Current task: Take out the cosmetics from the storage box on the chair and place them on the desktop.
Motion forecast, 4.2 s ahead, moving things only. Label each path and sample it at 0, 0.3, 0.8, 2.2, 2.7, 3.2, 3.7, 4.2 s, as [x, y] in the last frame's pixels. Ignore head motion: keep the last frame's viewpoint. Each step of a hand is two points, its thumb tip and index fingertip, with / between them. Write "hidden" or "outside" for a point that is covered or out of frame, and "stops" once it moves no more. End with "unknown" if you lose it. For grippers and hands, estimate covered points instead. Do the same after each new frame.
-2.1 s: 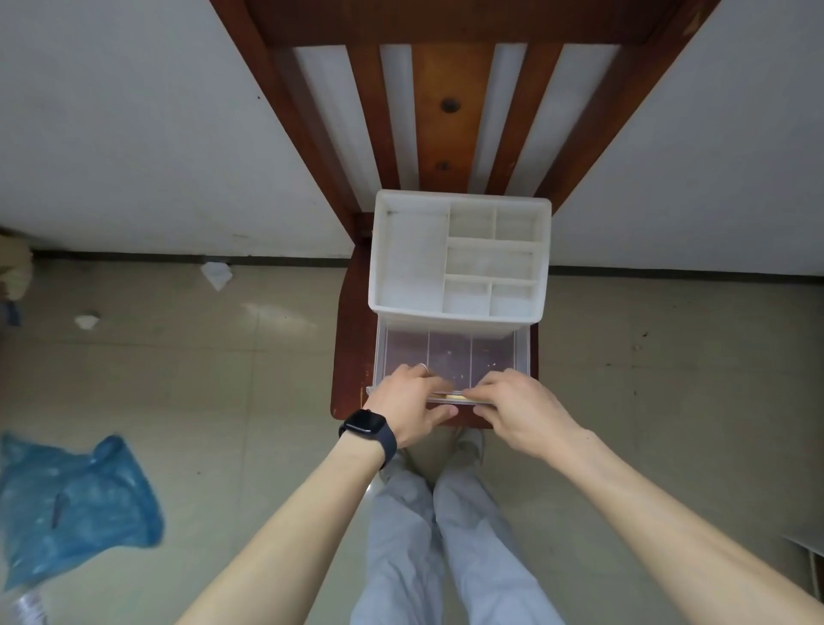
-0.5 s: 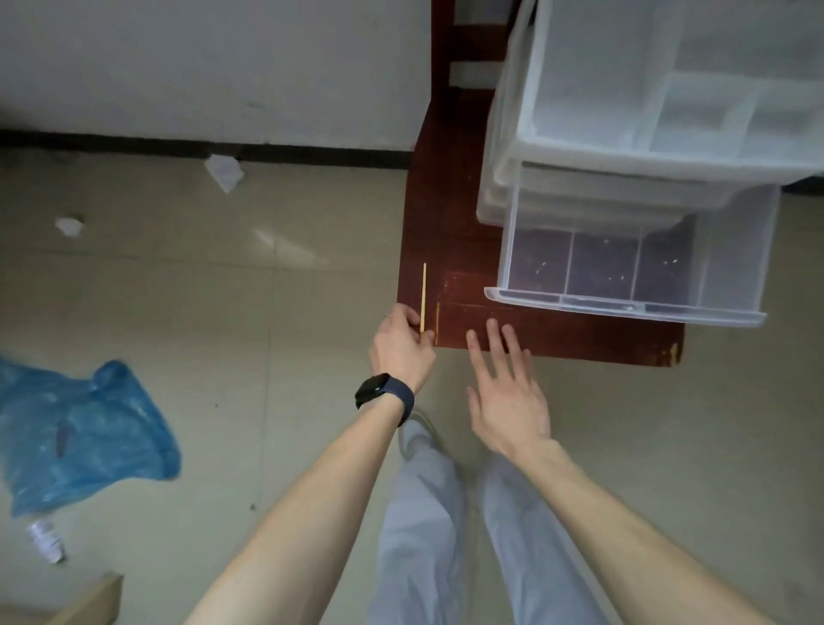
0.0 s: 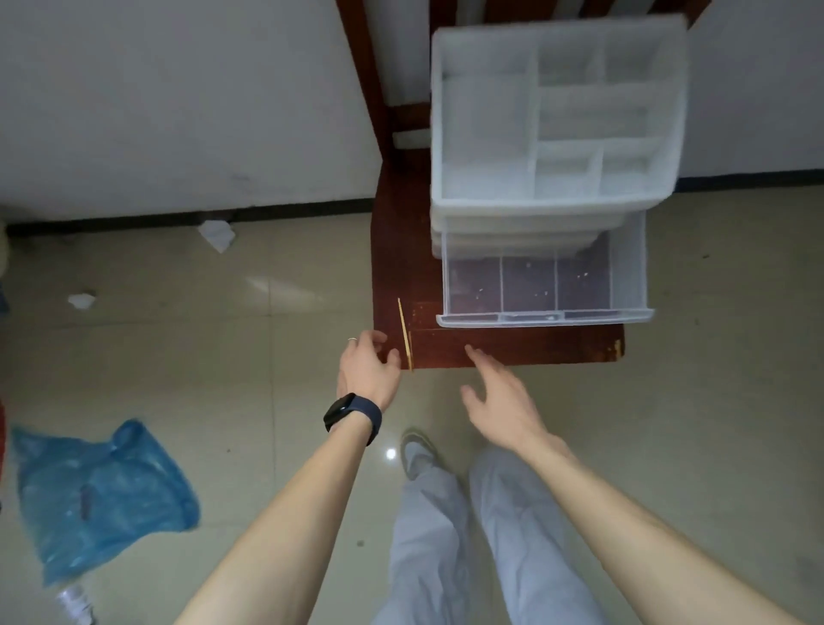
thin yellow makeup brush: [404, 332] [404, 332] [404, 332] [404, 332] [405, 322] [371, 344] outside hidden
clear plastic drawer: [543, 281] [543, 281] [549, 271] [529, 252] [529, 252] [529, 252] hidden hidden
left hand: [393, 350]/[385, 339] [462, 251]/[433, 164] [508, 222]/[507, 156] [413, 316]/[405, 268] [413, 346]/[398, 347] [366, 378]/[364, 377] outside unknown
right hand: [466, 383]/[470, 341] [570, 332]/[562, 322] [595, 287]/[573, 287] [515, 322]/[510, 303] [483, 369]/[478, 324] [486, 367]/[477, 335] outside unknown

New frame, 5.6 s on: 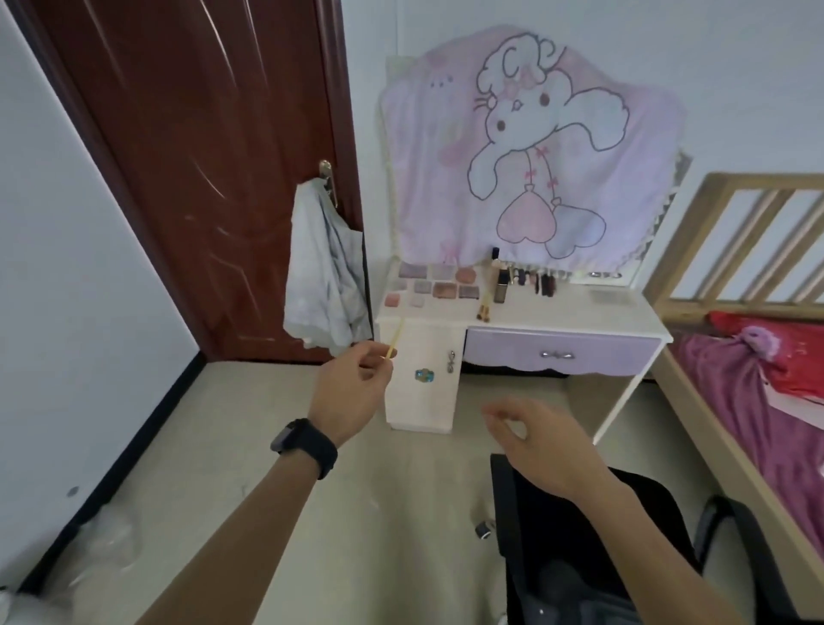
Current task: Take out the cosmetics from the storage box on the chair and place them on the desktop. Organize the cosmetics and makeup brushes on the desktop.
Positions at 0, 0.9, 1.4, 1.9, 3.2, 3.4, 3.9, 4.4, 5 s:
thin yellow makeup brush: [394, 340] [493, 250] [525, 258] [494, 302] hidden hidden hidden hidden hidden
left hand: [390, 361]/[396, 351] [487, 258]/[491, 257] [513, 267]/[516, 267] [475, 295]/[477, 298] [508, 281]/[511, 286] [547, 257]/[550, 261] [609, 276]/[611, 277] [608, 295]/[607, 283] [607, 294]/[601, 287]
right hand: [491, 414]/[479, 405] [528, 281]/[526, 282] [524, 255]/[522, 258] [496, 295]/[494, 299] [529, 293]/[528, 288] [565, 276]/[566, 272] [629, 280]/[630, 278] [623, 301]/[627, 290] [619, 290]/[625, 287]

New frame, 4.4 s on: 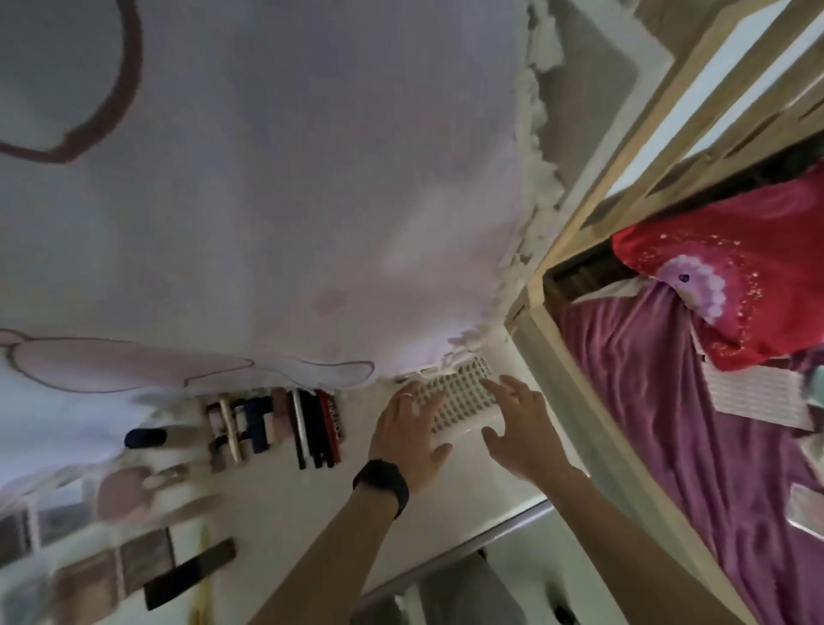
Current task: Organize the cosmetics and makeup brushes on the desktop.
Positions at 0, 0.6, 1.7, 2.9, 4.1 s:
clear false eyelash case: [456, 394] [452, 395] [471, 529] [455, 422] [479, 443]
left hand: [450, 438]/[441, 383] [448, 430]/[432, 386] [472, 607]/[462, 548] [464, 475]/[450, 433] [443, 420]/[452, 416]
right hand: [484, 429]/[484, 378] [470, 423]/[479, 385] [477, 584]/[504, 544] [461, 457]/[468, 409] [502, 467]/[527, 427]

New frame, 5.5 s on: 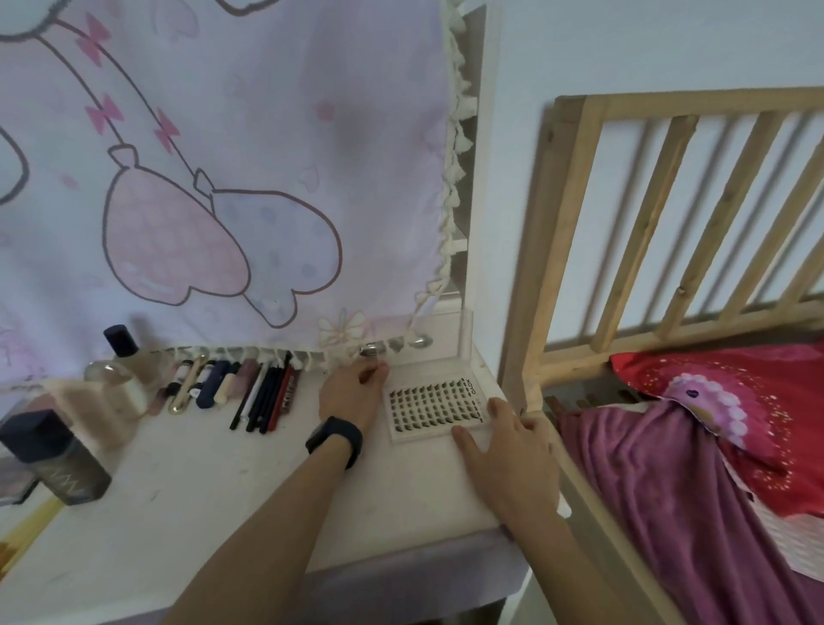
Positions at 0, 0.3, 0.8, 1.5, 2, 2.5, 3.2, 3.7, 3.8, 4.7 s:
mauve lip gloss tube: hidden hidden hidden hidden [286, 404] [309, 409] [326, 427] [271, 434] [273, 451] [265, 482]
lip gloss wand with white cap: hidden hidden hidden hidden hidden [290, 382] [297, 380] [310, 413] [313, 441] [308, 469]
left hand: [381, 361]/[381, 362] [381, 365]/[382, 367] [375, 395]/[375, 376] [219, 474]/[216, 439] [214, 475]/[212, 440] [213, 478]/[211, 442] [269, 433]/[269, 410] [283, 428]/[293, 412] [283, 450]/[298, 433] [279, 476]/[286, 464]
right hand: [461, 419]/[490, 395] [462, 422]/[491, 394] [462, 429]/[491, 395] [313, 491]/[317, 485] [284, 419]/[305, 416] [322, 421]/[322, 416] [349, 455]/[338, 444] [330, 451]/[327, 453] [331, 440]/[328, 453] [315, 440]/[331, 488]

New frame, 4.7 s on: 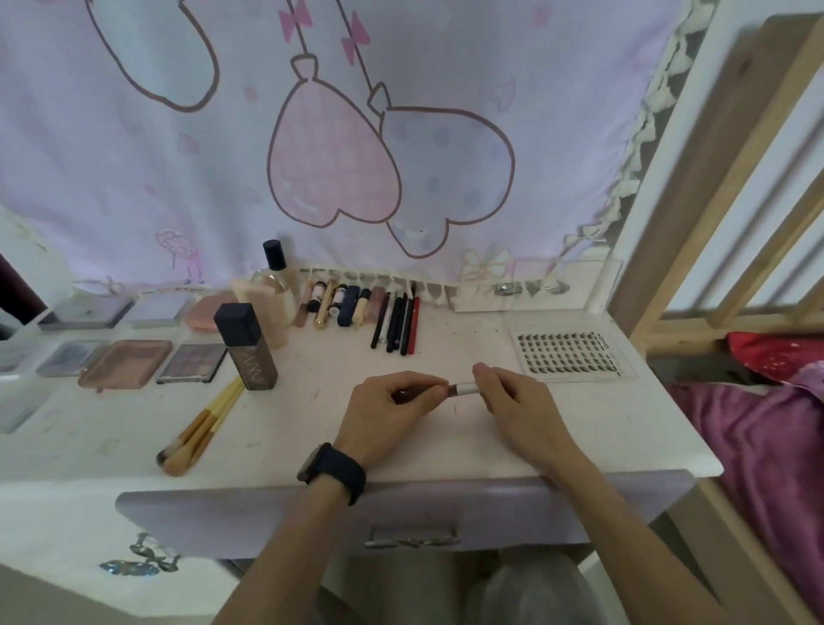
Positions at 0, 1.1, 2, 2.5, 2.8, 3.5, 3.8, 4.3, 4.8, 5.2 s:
mauve lip gloss tube: [427, 393] [429, 385] [433, 383] [431, 382] [432, 382] [428, 378] [422, 368] [432, 342] [503, 412] [513, 407]
lip gloss wand with white cap: [469, 388] [473, 381] [478, 379] [481, 374] [496, 371] [517, 369] [518, 364] [553, 345] [534, 410] [530, 413]
left hand: [441, 390]/[445, 381] [428, 384]/[433, 372] [424, 381]/[429, 372] [415, 369]/[426, 373] [414, 368]/[426, 373] [408, 364]/[418, 377] [398, 360]/[414, 369] [417, 344]/[431, 354] [510, 394]/[495, 413] [520, 400]/[506, 418]
right hand: [478, 363]/[490, 408] [480, 376]/[478, 375] [488, 377]/[487, 359] [500, 372]/[487, 365] [521, 365]/[505, 363] [545, 366]/[529, 364] [550, 366]/[537, 362] [558, 383]/[562, 379] [537, 433]/[552, 445] [532, 435]/[547, 452]

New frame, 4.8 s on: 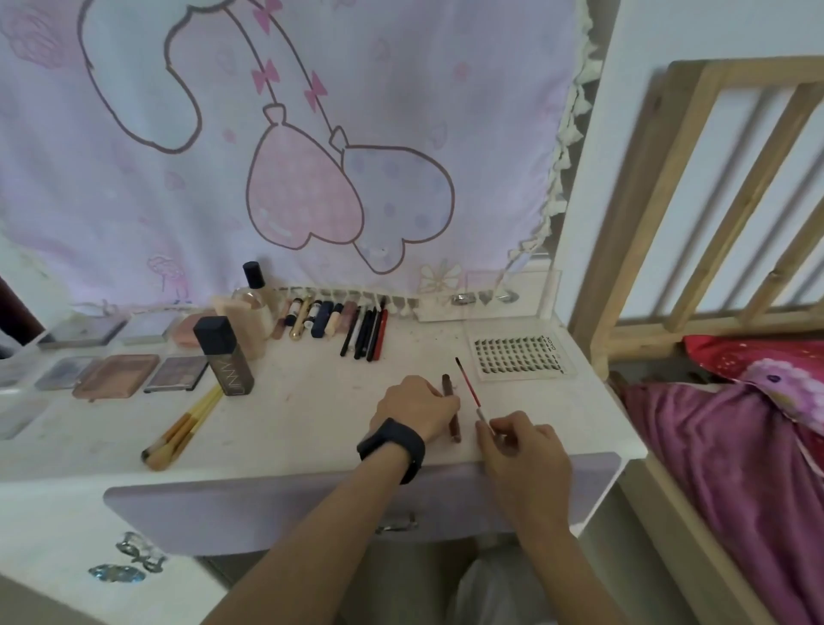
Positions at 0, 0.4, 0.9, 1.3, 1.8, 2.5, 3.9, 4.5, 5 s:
mauve lip gloss tube: [451, 407] [458, 401] [469, 413] [468, 410] [469, 413] stops
red cosmetic pencil: [381, 334] [381, 334] [381, 334] [381, 334] [381, 334] [381, 334] [348, 356] [359, 367] [363, 391]
left hand: [457, 391]/[445, 408] [465, 395]/[453, 412] [476, 406]/[460, 409] [477, 407]/[464, 410] [478, 414]/[462, 410] [439, 385]/[432, 377] [350, 371]/[357, 365] [339, 382]/[291, 333] [347, 387]/[353, 387]
right hand: [481, 424]/[493, 434] [476, 426]/[489, 440] [486, 445]/[485, 423] [486, 449]/[487, 427] [482, 456]/[486, 428] [514, 435]/[512, 416] [484, 401]/[483, 389] [384, 374]/[379, 392] [377, 378]/[375, 394]

